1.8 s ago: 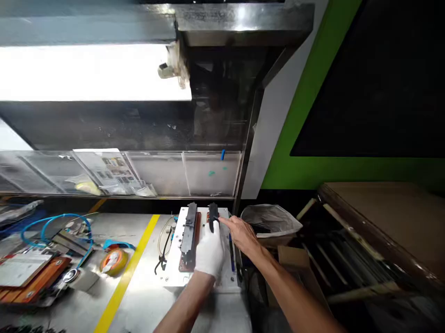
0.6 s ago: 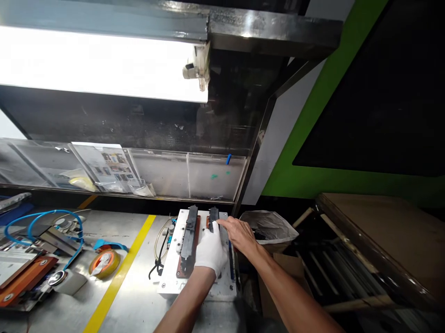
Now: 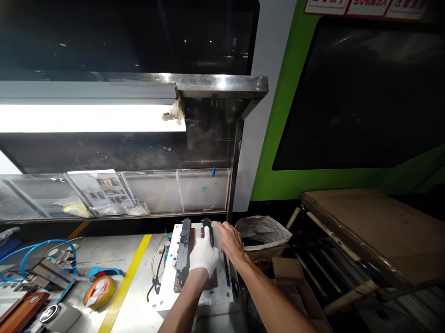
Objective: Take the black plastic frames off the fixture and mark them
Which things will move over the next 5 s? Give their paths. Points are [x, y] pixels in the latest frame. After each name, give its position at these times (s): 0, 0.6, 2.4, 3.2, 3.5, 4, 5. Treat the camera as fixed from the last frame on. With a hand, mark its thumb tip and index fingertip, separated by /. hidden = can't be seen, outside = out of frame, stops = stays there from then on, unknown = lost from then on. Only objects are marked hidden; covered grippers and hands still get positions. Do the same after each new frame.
black plastic frame: [184, 248] [184, 248] [184, 248] [184, 248] [184, 248] [184, 248] outside
left hand: [210, 246]/[206, 225] [202, 276]/[210, 255] unknown
right hand: [222, 229]/[213, 222] [225, 259]/[212, 253] [222, 256]/[210, 251] outside outside/[213, 330] [229, 272]/[234, 260] unknown

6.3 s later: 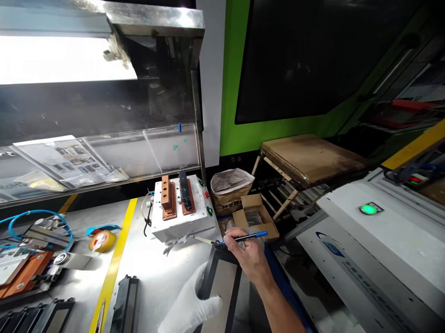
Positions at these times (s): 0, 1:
black plastic frame: [221, 289] [198, 260]
blue marker pen: [245, 238] [268, 316]
left hand: [222, 297]/[220, 262] [198, 255]/[192, 246]
right hand: [226, 236]/[227, 244] [245, 295]/[240, 300]

